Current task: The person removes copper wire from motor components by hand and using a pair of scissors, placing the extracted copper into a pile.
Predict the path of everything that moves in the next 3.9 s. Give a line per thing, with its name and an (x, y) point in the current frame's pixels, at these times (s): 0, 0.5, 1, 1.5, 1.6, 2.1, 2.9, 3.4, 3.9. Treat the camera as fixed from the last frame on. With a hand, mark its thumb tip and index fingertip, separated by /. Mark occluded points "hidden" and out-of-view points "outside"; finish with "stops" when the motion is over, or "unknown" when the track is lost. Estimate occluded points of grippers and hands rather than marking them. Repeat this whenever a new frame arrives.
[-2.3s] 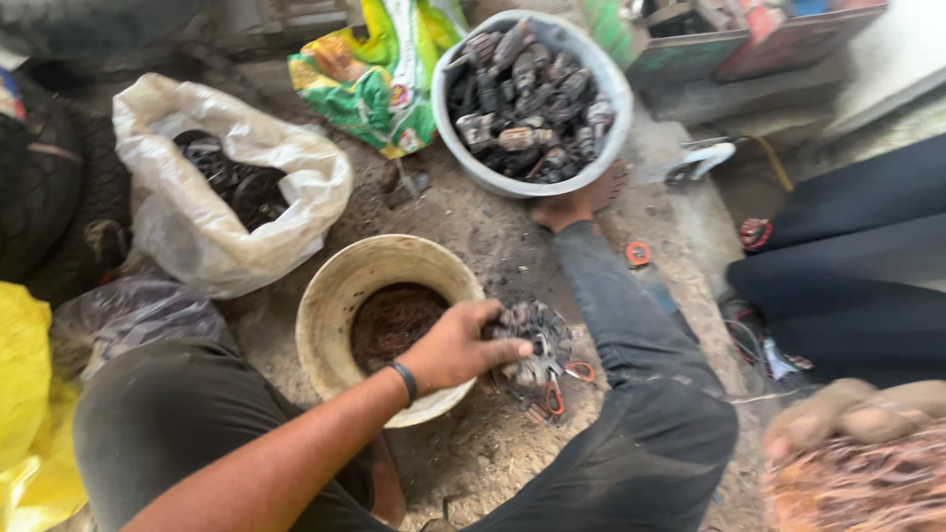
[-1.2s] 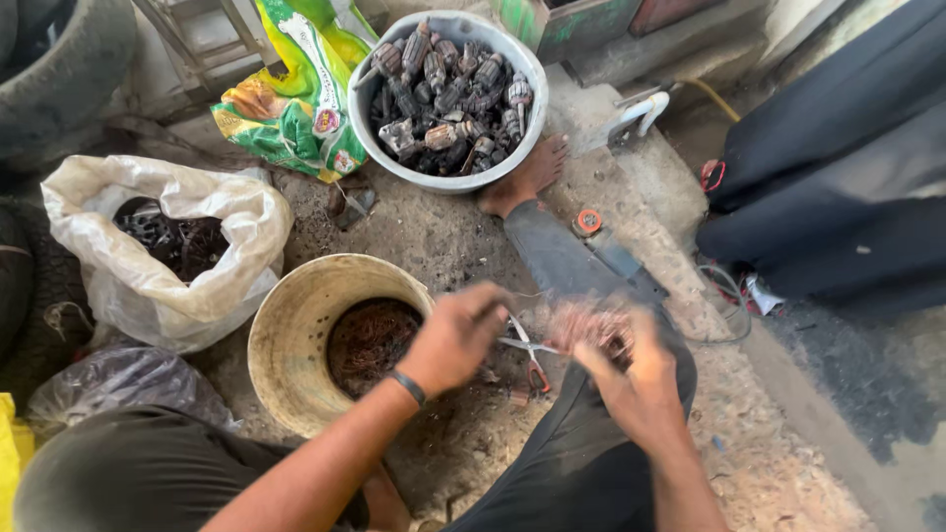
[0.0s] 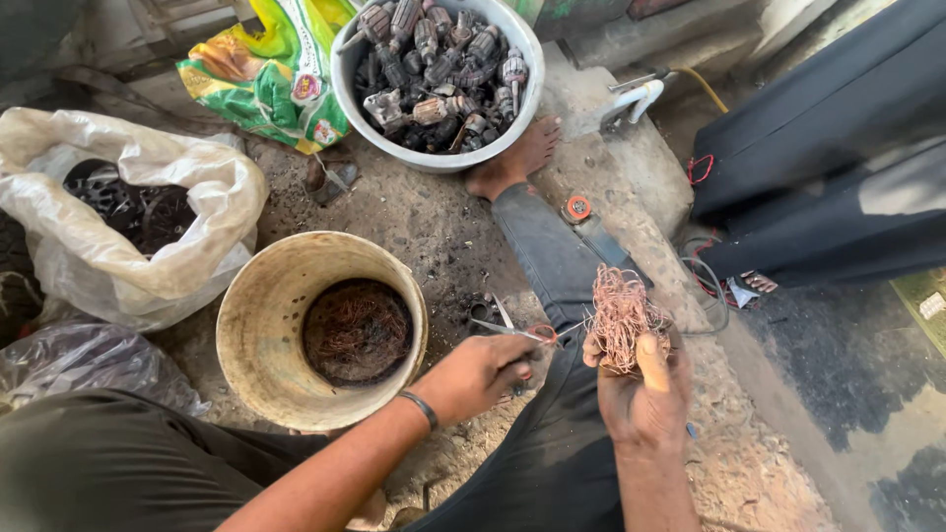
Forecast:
tangled copper wire bundle: (625, 319) (590, 399) (620, 314) (602, 381) (619, 337) (592, 337) (582, 375) (603, 359) (564, 424)
left hand: (530, 366)/(533, 357) (564, 374)/(568, 357) (527, 368)/(537, 359) (563, 364)/(563, 355) (557, 361)/(561, 344) (552, 361)/(542, 352) (545, 387)/(541, 378) (564, 352)/(574, 337) (559, 394)/(551, 388)
right hand: (638, 339)/(633, 314) (594, 423)/(592, 378) (604, 338)/(628, 315) (619, 386)/(606, 362) (641, 366)/(624, 325) (587, 359)/(612, 342) (586, 377)/(599, 357) (643, 360)/(611, 333) (584, 416)/(583, 393)

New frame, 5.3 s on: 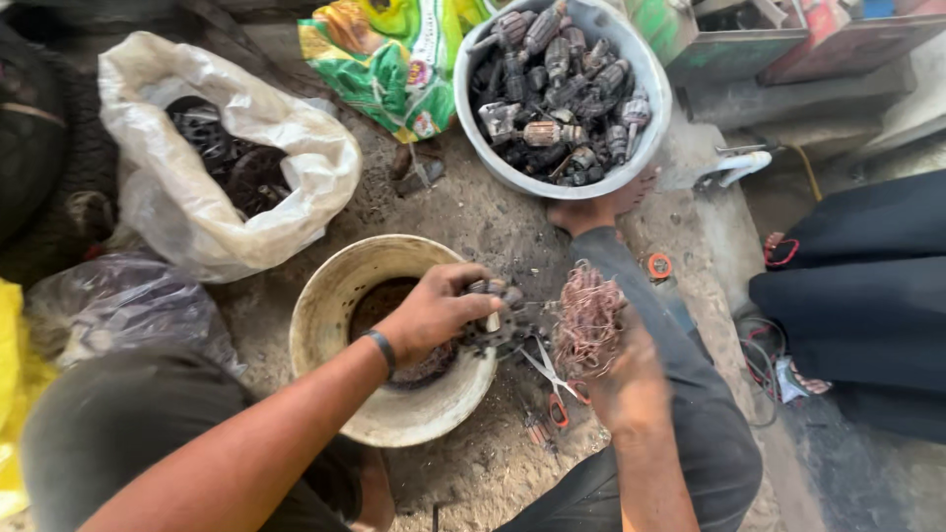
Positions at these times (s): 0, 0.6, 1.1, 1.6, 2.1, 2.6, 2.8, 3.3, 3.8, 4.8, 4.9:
tangled copper wire bundle: (588, 321) (582, 321) (577, 303) (608, 306) (579, 324) (539, 334) (540, 350) (556, 346) (615, 345) (638, 326) (634, 323)
round toothed motor stator: (492, 316) (470, 331) (481, 345) (475, 318) (465, 321) (472, 333) (475, 349) (463, 309) stops
left hand: (500, 304)/(503, 299) (505, 318)/(489, 323) (504, 311)/(499, 329) (493, 281)/(491, 299) (487, 283)/(479, 300) (495, 291)/(489, 312) (499, 304)/(494, 324) (490, 282)/(460, 300) (486, 278)/(476, 299) (486, 281)/(470, 298) (485, 274)/(479, 289)
right hand: (615, 329)/(595, 298) (565, 348)/(573, 305) (577, 314)/(570, 300) (608, 310)/(597, 302) (609, 347)/(572, 301) (516, 370)/(543, 302) (507, 386)/(525, 312) (530, 365)/(547, 324) (603, 354)/(605, 310) (590, 323)/(633, 300) (591, 324)/(628, 302)

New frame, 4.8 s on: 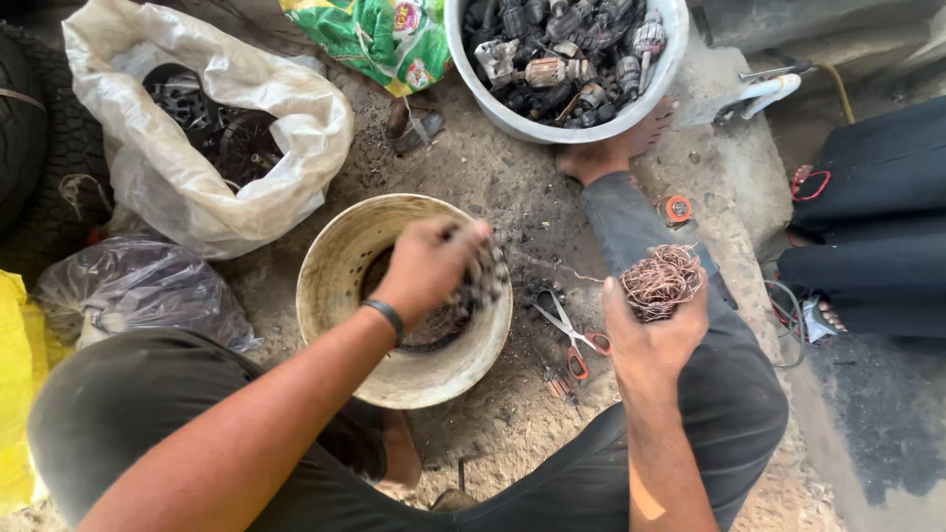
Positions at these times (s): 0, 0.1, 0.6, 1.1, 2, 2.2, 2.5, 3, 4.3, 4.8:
tangled copper wire bundle: (659, 282) (655, 279) (549, 297) (566, 293) (618, 273) (605, 289) (624, 276) (650, 279) (714, 278) (674, 262)
round toothed motor stator: (476, 272) (479, 271) (489, 294) (484, 289) (477, 304) (467, 264) (477, 285) (460, 261) (421, 279) (408, 227)
left hand: (495, 240)/(479, 258) (493, 232)/(487, 248) (519, 282)/(496, 270) (522, 293)/(476, 279) (512, 273)/(484, 286) (488, 230)/(475, 250) (513, 270)/(489, 272) (491, 237)/(463, 244) (461, 259)/(440, 257) (432, 182)/(431, 195)
right hand: (607, 281)/(654, 255) (608, 282)/(649, 257) (531, 343)/(530, 267) (532, 324)/(544, 276) (565, 298)/(583, 271) (562, 307)/(579, 276) (573, 291)/(593, 269) (608, 287)/(636, 259) (674, 265)/(708, 255) (637, 269)/(690, 248)

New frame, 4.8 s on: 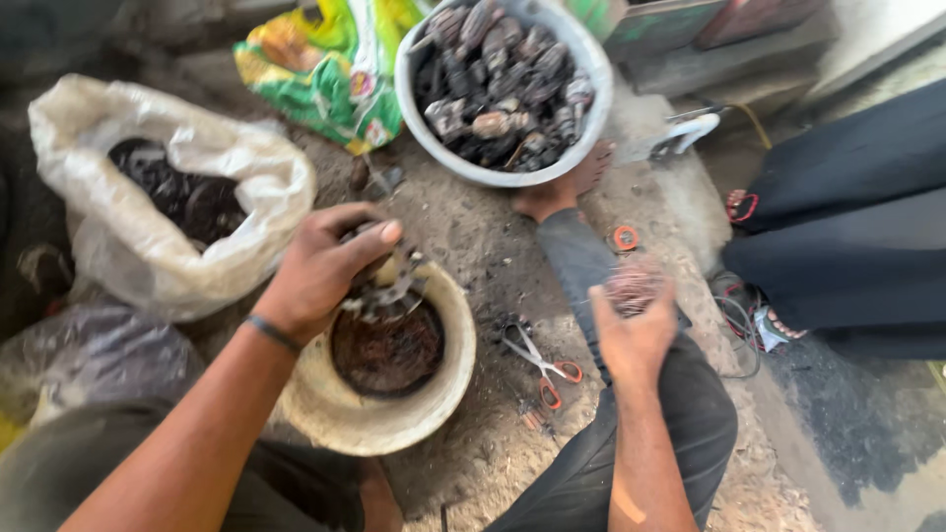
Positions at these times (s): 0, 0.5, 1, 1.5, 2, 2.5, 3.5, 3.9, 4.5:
tangled copper wire bundle: (634, 285) (615, 282) (591, 277) (506, 381) (542, 333) (562, 325) (624, 324) (597, 314) (598, 305)
round toothed motor stator: (378, 276) (484, 352) (430, 362) (465, 349) (452, 324) (441, 322) (417, 323) (398, 298) (379, 279)
left hand: (397, 234)/(398, 245) (491, 361)/(501, 316) (464, 344)/(455, 325) (492, 327)/(480, 334) (473, 290)/(463, 307) (466, 298)/(459, 310) (454, 325)/(439, 316) (428, 318)/(410, 291) (415, 302)/(391, 286)
right hand: (602, 295)/(647, 270) (512, 362)/(506, 300) (573, 317)/(605, 275) (484, 396)/(487, 322) (531, 315)/(540, 293) (561, 305)/(562, 289) (634, 300)/(633, 288) (597, 305)/(602, 286) (563, 328)/(598, 289)

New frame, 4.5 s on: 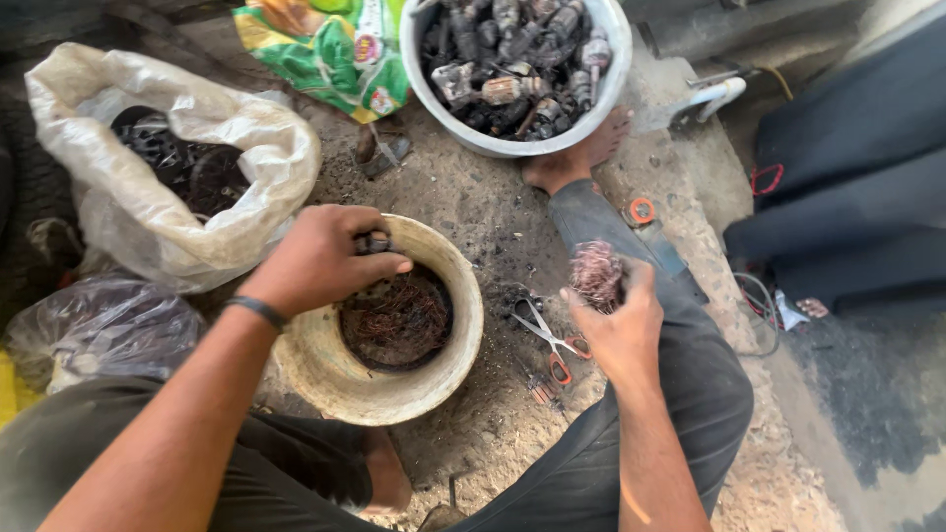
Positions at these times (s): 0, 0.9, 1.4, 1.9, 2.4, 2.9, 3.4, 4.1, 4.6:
tangled copper wire bundle: (597, 276) (558, 285) (598, 277) (478, 406) (557, 303) (530, 332) (541, 325) (557, 326) (565, 328)
round toothed motor stator: (370, 245) (417, 287) (448, 303) (423, 257) (442, 305) (441, 286) (437, 287) (446, 297) (431, 272)
left hand: (407, 269)/(382, 253) (446, 314)/(429, 285) (478, 322)/(451, 299) (449, 265)/(418, 257) (459, 313)/(458, 296) (453, 269)/(462, 264) (455, 268)/(455, 267) (463, 294)/(461, 281) (452, 266)/(442, 254)
right hand: (560, 299)/(598, 260) (550, 313)/(557, 275) (636, 305)/(589, 257) (526, 395)/(451, 334) (579, 314)/(565, 265) (525, 319)/(524, 292) (506, 320)/(528, 323) (564, 279)/(556, 277) (577, 287)/(575, 293)

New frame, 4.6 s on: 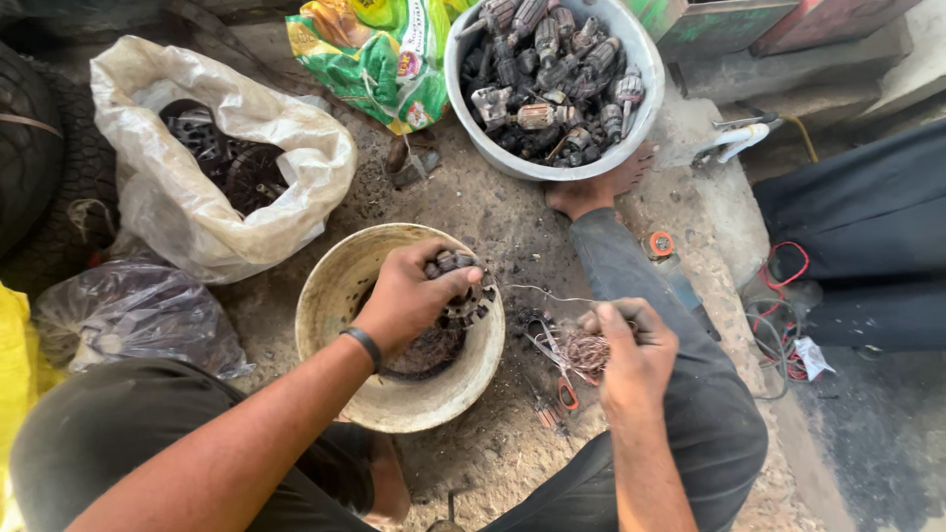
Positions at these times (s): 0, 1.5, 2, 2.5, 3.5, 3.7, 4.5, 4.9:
tangled copper wire bundle: (585, 350) (610, 333) (581, 310) (591, 348) (562, 353) (579, 335) (614, 332) (625, 313)
round toothed motor stator: (458, 287) (463, 309) (481, 330) (482, 310) (476, 318) (483, 331) (465, 305) (475, 303)
left hand: (480, 282)/(470, 270) (482, 310)/(472, 294) (504, 352)/(494, 334) (507, 315)/(504, 300) (502, 310)/(492, 305) (505, 339)/(495, 324) (489, 295)/(476, 296) (488, 295)/(495, 291)
right hand: (599, 310)/(597, 316) (661, 302)/(629, 287) (611, 288)/(622, 288) (609, 317)/(588, 320) (542, 345)/(542, 312) (562, 319)/(566, 298) (599, 311)/(614, 292) (609, 295)/(625, 287)

